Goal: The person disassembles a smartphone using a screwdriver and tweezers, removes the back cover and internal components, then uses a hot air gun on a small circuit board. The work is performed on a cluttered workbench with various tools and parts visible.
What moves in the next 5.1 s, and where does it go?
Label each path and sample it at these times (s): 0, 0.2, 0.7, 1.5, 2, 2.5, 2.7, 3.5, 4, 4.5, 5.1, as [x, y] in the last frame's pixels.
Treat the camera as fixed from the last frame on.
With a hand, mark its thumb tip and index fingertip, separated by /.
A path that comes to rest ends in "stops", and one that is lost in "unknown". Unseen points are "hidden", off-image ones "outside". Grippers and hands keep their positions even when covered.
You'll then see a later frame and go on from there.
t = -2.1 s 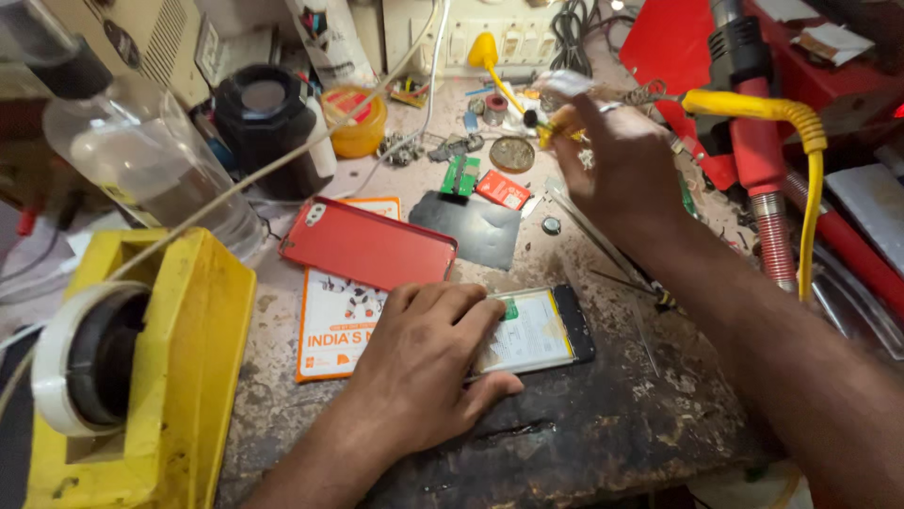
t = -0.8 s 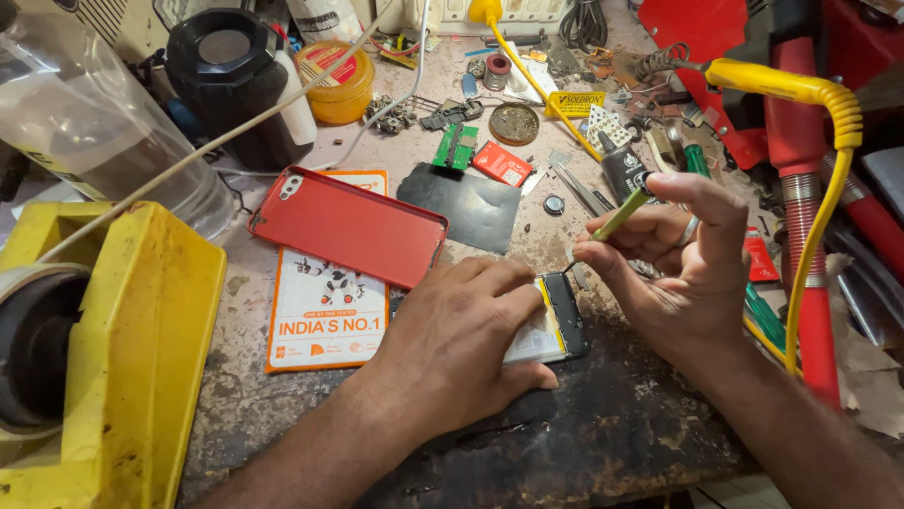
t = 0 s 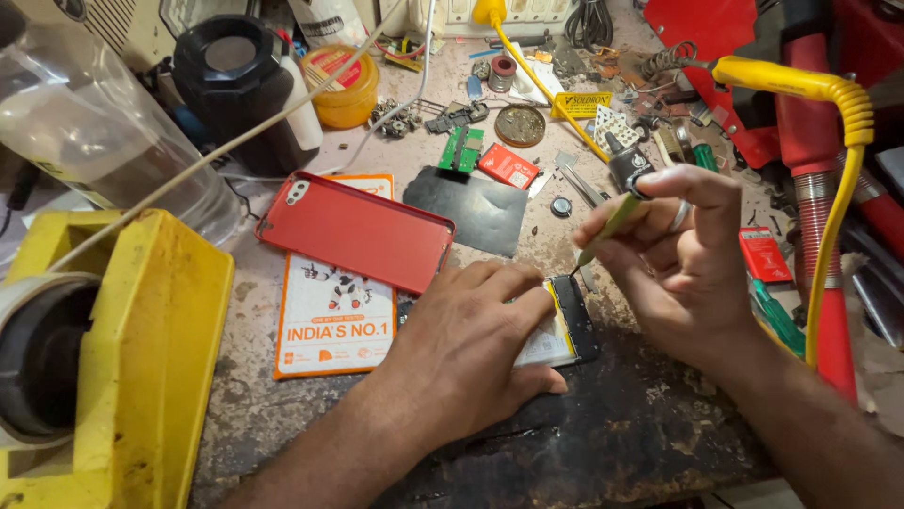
green precision screwdriver: [612, 226] [614, 225] [613, 223] [615, 216] [613, 216] [616, 217] [597, 215] [634, 199] [621, 214] [620, 212] [569, 252]
opened smartphone with exposed battery: [516, 328] [510, 322] [510, 322] [510, 322] [518, 332] [518, 340] [517, 341] [514, 347] [493, 339] stops
left hand: [557, 393]/[545, 306] [678, 464]/[652, 379] outside [559, 250]/[550, 247] [568, 283]/[563, 269] [573, 275]/[565, 269] [572, 277]/[562, 271] [545, 259]/[537, 253] [507, 210]/[487, 217] [415, 190]/[405, 188] [378, 333]/[384, 325]
right hand: [593, 242]/[645, 179] [597, 252]/[652, 191] [595, 249]/[652, 186] [598, 250]/[656, 179] [606, 251]/[659, 188] [602, 246]/[656, 181] [593, 246]/[621, 173] [615, 232]/[670, 139] [607, 252]/[652, 157] [607, 244]/[653, 153] [575, 272]/[555, 217]

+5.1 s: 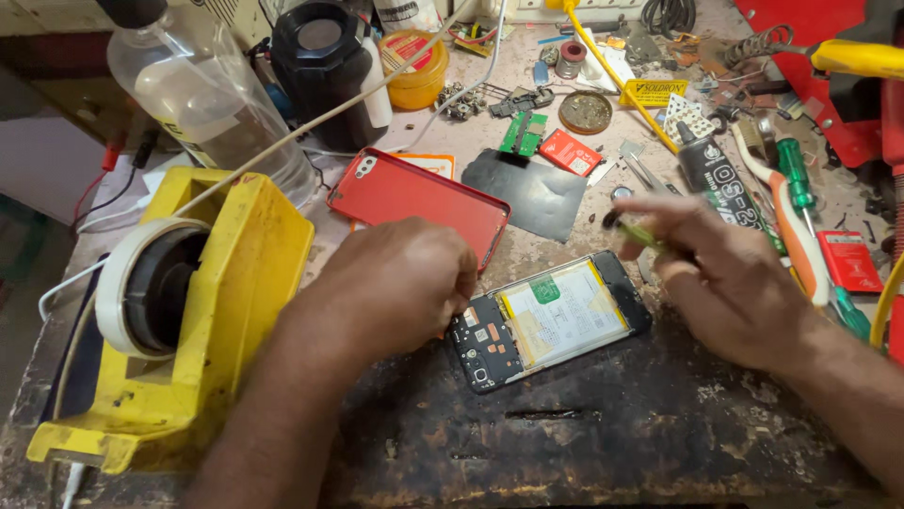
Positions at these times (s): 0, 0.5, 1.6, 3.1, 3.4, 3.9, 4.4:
green precision screwdriver: [643, 238] [643, 342] [708, 285] [682, 228] [631, 251] [641, 225] [655, 225]
opened smartphone with exposed battery: [549, 321] [555, 334] [560, 333] [539, 305] [540, 304] [535, 296] [532, 306]
left hand: [447, 299]/[453, 292] [443, 297]/[448, 287] [470, 238]/[455, 234] [578, 368]/[568, 281] [577, 366]/[571, 282] [600, 362]/[581, 275] [610, 308]/[605, 278]
right hand: [647, 258]/[631, 201] [616, 395]/[575, 275] [652, 300]/[646, 234] [663, 251]/[742, 186] [638, 285]/[666, 226] [642, 255]/[684, 188] [653, 258]/[702, 190]

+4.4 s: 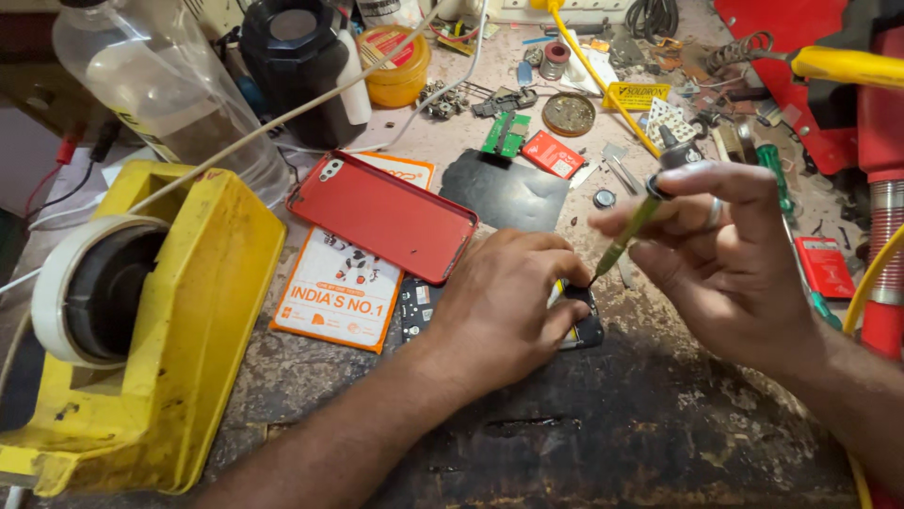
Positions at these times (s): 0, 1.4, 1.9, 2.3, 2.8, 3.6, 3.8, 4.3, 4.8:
green precision screwdriver: [630, 230] [657, 231] [641, 250] [622, 274] [636, 253] [635, 249] [661, 243] [635, 287] [631, 289]
left hand: [585, 314]/[581, 283] [586, 275]/[587, 261] [568, 328]/[562, 286] [557, 367]/[555, 277] [560, 372]/[547, 294] stops
right hand: [628, 264]/[675, 196] [647, 264]/[706, 178] [638, 287]/[691, 205] [625, 299]/[670, 231] [629, 276]/[681, 202] [638, 277]/[686, 204] [648, 266]/[712, 194] [630, 323]/[685, 247] [627, 322]/[674, 251]

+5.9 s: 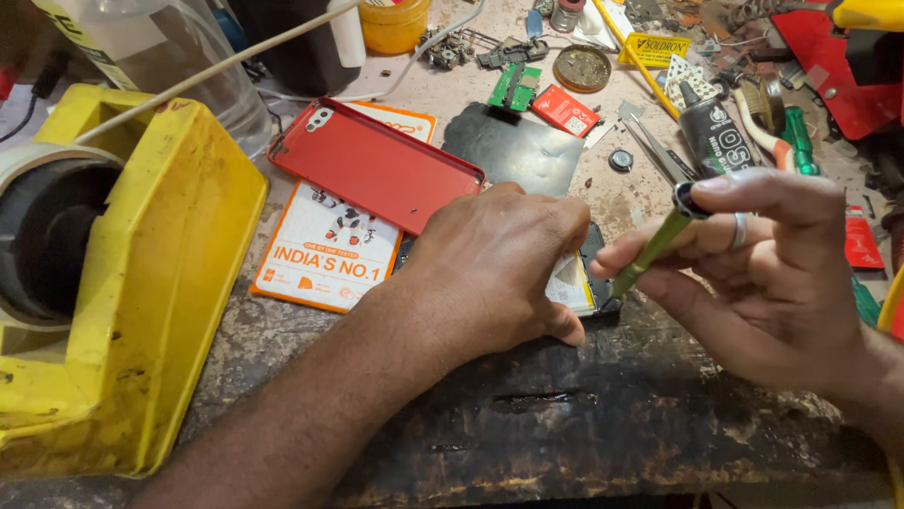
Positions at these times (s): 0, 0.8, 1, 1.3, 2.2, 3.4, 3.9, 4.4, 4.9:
green precision screwdriver: [653, 249] [667, 240] [667, 229] [654, 240] [661, 228] [726, 176] [684, 202] [668, 220] [670, 215]
left hand: [575, 344]/[568, 250] [577, 344]/[570, 247] [575, 341]/[564, 251] [572, 341]/[558, 241] [576, 339]/[559, 235] [621, 268]/[608, 254] [411, 175]/[414, 161] [510, 204]/[533, 202] [583, 276]/[588, 270]
right hand: [648, 285]/[705, 200] [646, 277]/[745, 189] [661, 261]/[745, 176] [653, 267]/[717, 190] [644, 266]/[728, 172] [698, 195]/[707, 167] [667, 219]/[757, 133] [651, 257]/[736, 181] [650, 239]/[723, 154]

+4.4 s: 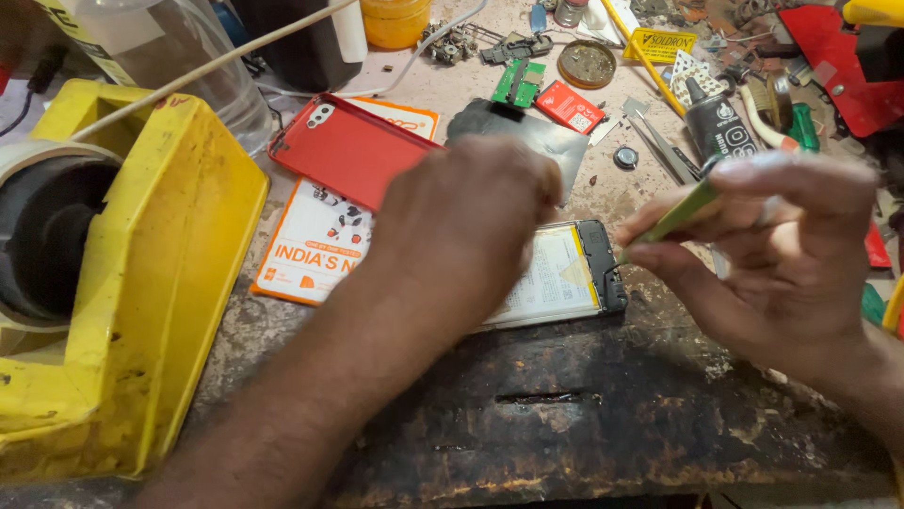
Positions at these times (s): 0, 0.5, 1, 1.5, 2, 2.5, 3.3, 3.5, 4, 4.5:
green precision screwdriver: [671, 222] [674, 217] [674, 213] [671, 214] [694, 197] [726, 158] [656, 166] [652, 167] [619, 167] [625, 154]
left hand: [512, 205]/[535, 203] [585, 278]/[590, 272] [569, 268]/[591, 258] [563, 208]/[586, 202] [597, 284]/[601, 257] [571, 226]/[566, 216] [575, 271]/[555, 258] [575, 272]/[556, 256] [573, 274]/[558, 258] [567, 248]/[562, 221]
right hand: [654, 260]/[740, 183] [653, 241]/[727, 156] [661, 236]/[740, 154] [656, 252]/[746, 157] [674, 228]/[769, 128] [695, 185]/[776, 112] [640, 191]/[730, 115] [619, 196]/[723, 107] [604, 200]/[660, 104] [622, 183]/[675, 94]

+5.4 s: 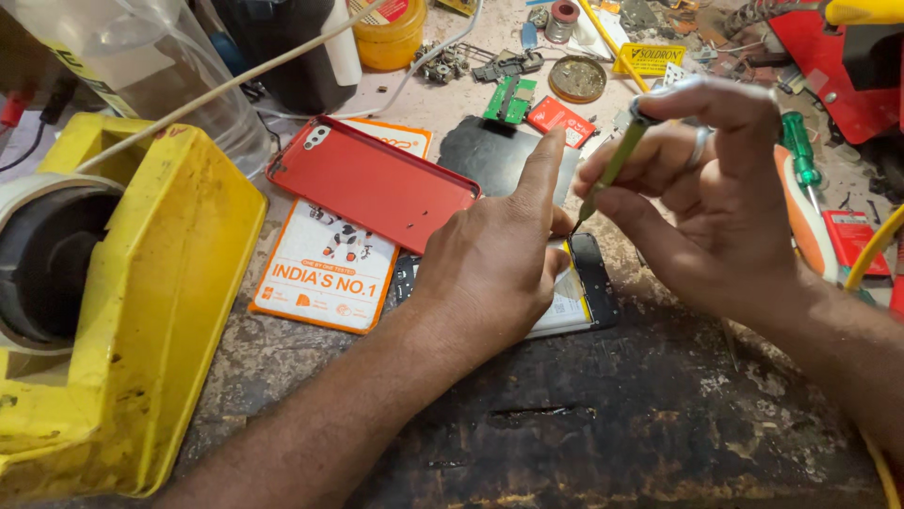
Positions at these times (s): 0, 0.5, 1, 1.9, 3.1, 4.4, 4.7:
green precision screwdriver: [610, 171] [612, 167] [627, 156] [704, 104] [594, 201] [595, 230] [595, 230]
left hand: [563, 260]/[549, 122] [566, 257]/[570, 131] [578, 238]/[578, 144] [579, 224]/[598, 163] [393, 188]/[406, 169] [604, 378]/[578, 257] [587, 360]/[566, 258]
right hand: [599, 202]/[656, 105] [600, 197]/[656, 104] [608, 184]/[667, 85] [665, 148]/[768, 56] [589, 233]/[573, 192] [691, 252]/[688, 239] [647, 307]/[637, 282]

